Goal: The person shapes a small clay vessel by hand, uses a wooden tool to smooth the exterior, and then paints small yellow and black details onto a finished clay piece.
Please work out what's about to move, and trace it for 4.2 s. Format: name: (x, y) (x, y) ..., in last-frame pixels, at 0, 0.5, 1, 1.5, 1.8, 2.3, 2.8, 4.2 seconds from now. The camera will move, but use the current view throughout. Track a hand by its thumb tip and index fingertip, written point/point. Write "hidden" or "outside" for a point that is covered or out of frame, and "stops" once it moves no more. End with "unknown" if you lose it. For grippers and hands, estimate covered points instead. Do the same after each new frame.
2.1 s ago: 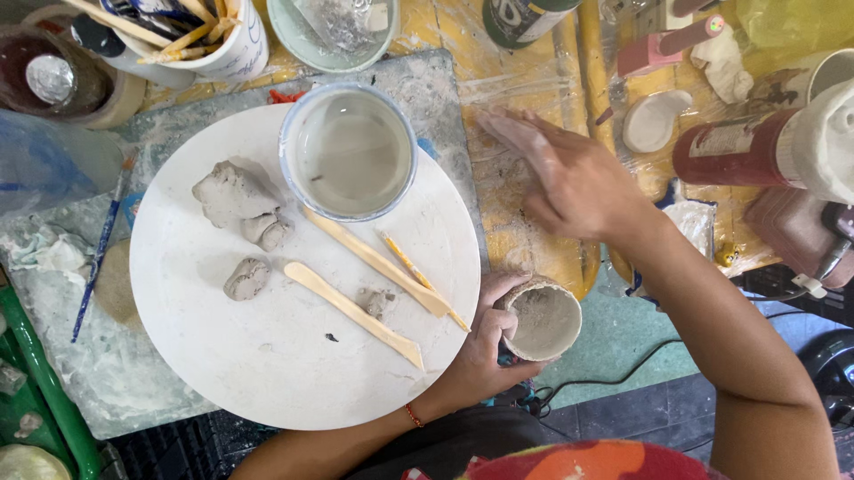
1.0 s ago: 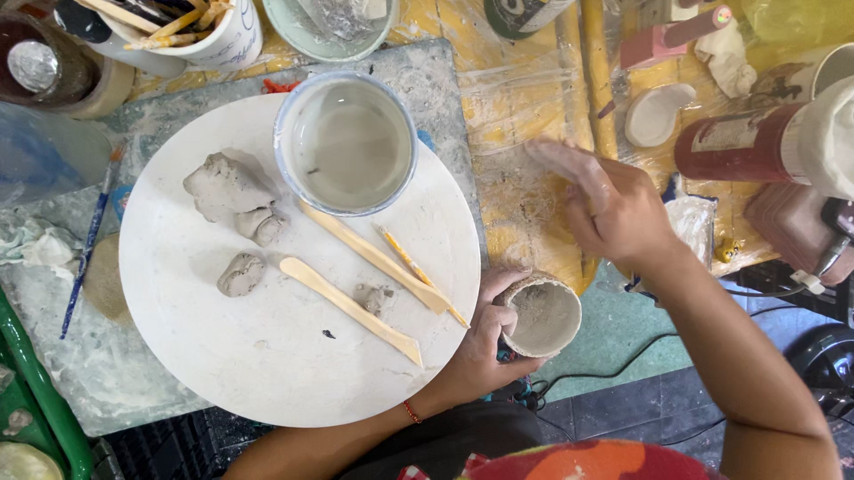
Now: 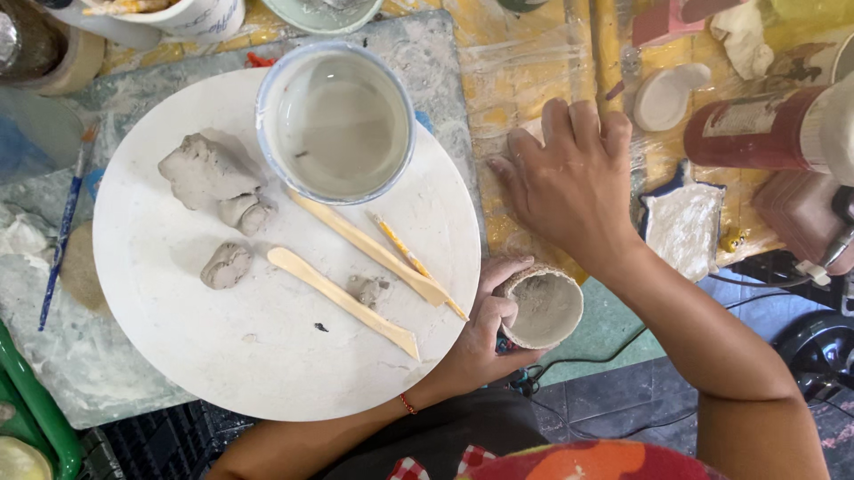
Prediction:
small clay cup: (540, 307) (532, 305) (521, 298) stops
left hand: (544, 350)/(510, 310) (542, 347)/(503, 309) (534, 339)/(494, 313) (536, 344)/(496, 317) (539, 336)/(489, 313) (535, 336)/(493, 316) (538, 332)/(490, 313) (539, 336)/(496, 305)
right hand: (495, 164)/(524, 149) (513, 160)/(512, 148) (537, 311)/(538, 301) (534, 311)/(531, 293) (532, 301)/(534, 296) (524, 304)/(537, 300) (527, 301)/(531, 291) (536, 310)/(548, 298)

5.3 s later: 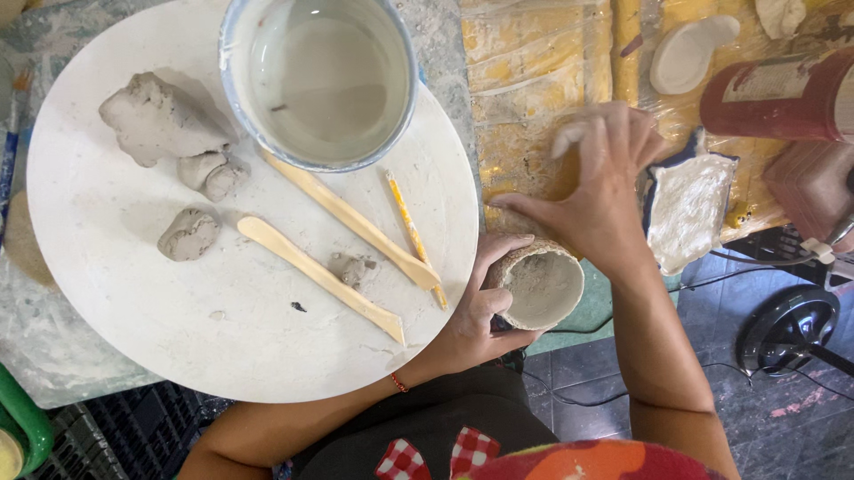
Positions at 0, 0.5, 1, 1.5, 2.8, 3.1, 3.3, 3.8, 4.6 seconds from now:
left hand: (544, 331)/(512, 297) (545, 332)/(501, 307) (544, 331)/(508, 297) (541, 333)/(499, 309) (545, 331)/(500, 307) (543, 330)/(506, 293) stops
right hand: (494, 200)/(558, 145) (487, 177)/(554, 101) (518, 190)/(514, 122) (526, 206)/(512, 121) (532, 201)/(505, 127) (524, 201)/(494, 135) (528, 206)/(504, 150) (534, 201)/(530, 111) (514, 182)/(507, 149)

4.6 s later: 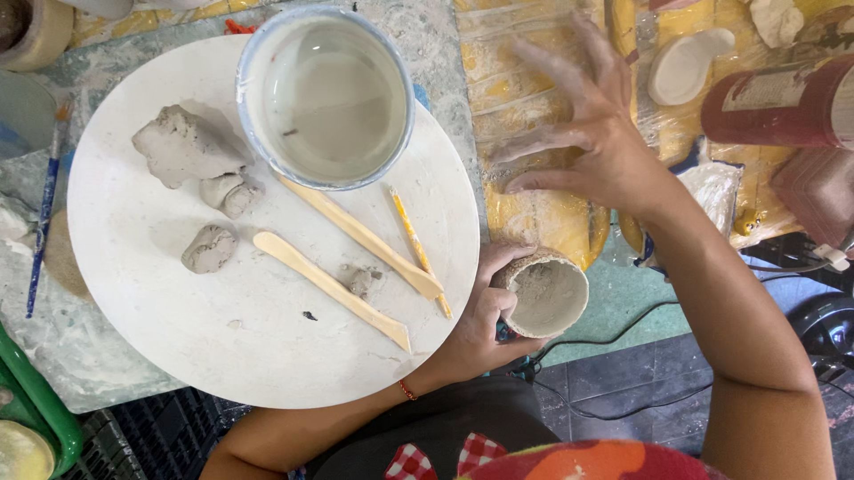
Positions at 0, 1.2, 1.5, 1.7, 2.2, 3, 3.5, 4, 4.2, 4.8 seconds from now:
small clay cup: (544, 295) (531, 287) (527, 287) (528, 288) (528, 286) (537, 294) stops
right hand: (514, 194)/(506, 163) (553, 290)/(545, 277) (556, 305)/(534, 283) (556, 317)/(530, 297) (565, 307)/(536, 281) (532, 204)/(530, 148) (495, 205)/(520, 132) (484, 190)/(517, 124) (486, 182)/(509, 121) (496, 201)/(497, 171)

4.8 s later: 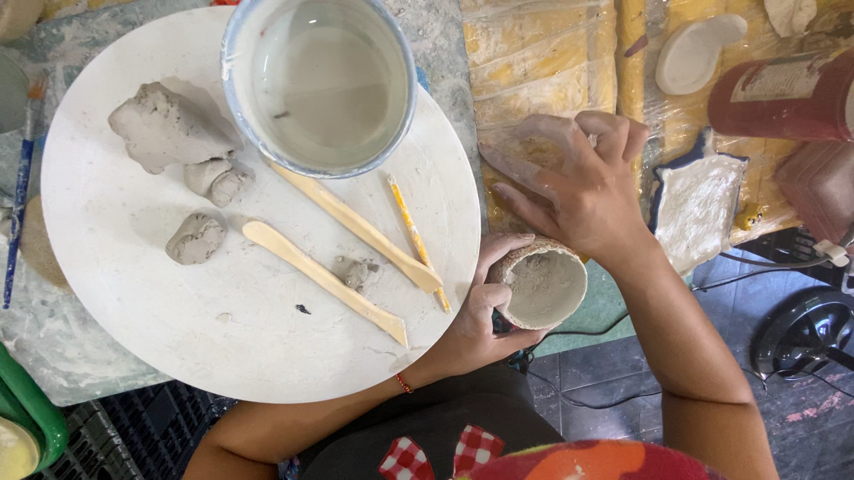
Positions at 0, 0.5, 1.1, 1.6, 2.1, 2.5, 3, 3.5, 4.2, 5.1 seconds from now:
right hand: (500, 190)/(502, 159) (507, 205)/(498, 159) (515, 189)/(516, 150) (505, 173)/(507, 150) (509, 154)/(522, 145) (556, 288)/(551, 269) (554, 282)/(553, 255) (483, 165)/(528, 125) (522, 158)/(537, 126) (511, 150)/(523, 146)

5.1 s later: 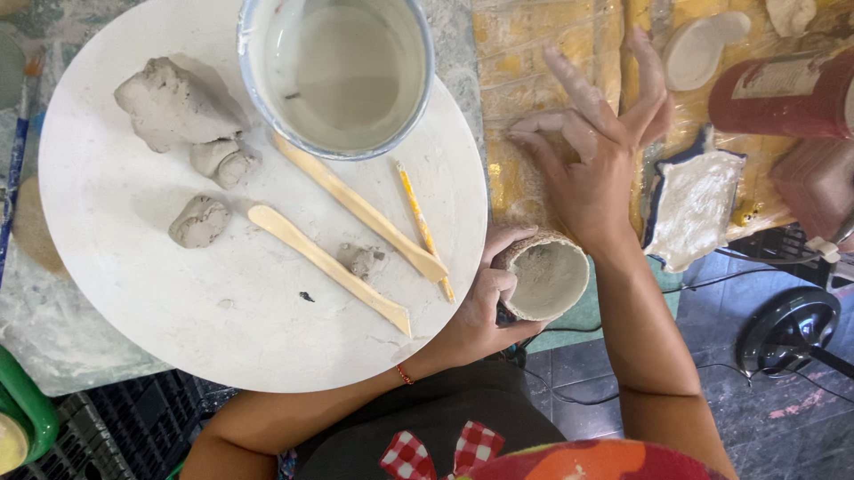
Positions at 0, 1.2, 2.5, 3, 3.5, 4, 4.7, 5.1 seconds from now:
right hand: (513, 145)/(525, 141) (557, 290)/(532, 264) (577, 164)/(587, 166) (549, 283)/(565, 267) (552, 293)/(561, 277) (538, 182)/(540, 132) (479, 160)/(484, 115) (485, 164)/(482, 107)

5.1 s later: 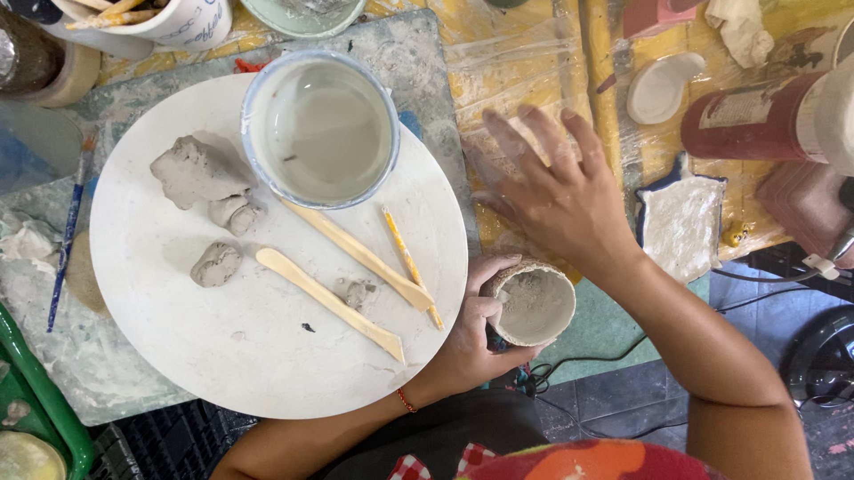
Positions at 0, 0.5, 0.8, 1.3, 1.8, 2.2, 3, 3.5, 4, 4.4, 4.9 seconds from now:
small clay cup: (532, 304) (532, 306) (531, 306) (531, 306) (531, 306) (537, 322) (534, 315) stops
left hand: (546, 344)/(499, 305) (542, 348)/(498, 306) (542, 350)/(500, 305) (541, 347)/(500, 302) (544, 348)/(503, 307) (541, 368)/(498, 328) (542, 361)/(500, 321) (543, 357)/(502, 320) stops
right hand: (482, 201)/(475, 152) (464, 236)/(449, 191) (484, 239)/(462, 182) (495, 242)/(468, 184) (506, 239)/(466, 216) (508, 254)/(472, 233) (509, 259)/(497, 238) (522, 236)/(501, 236) (516, 220)/(485, 219) (513, 221)/(490, 230) (519, 215)/(492, 222)

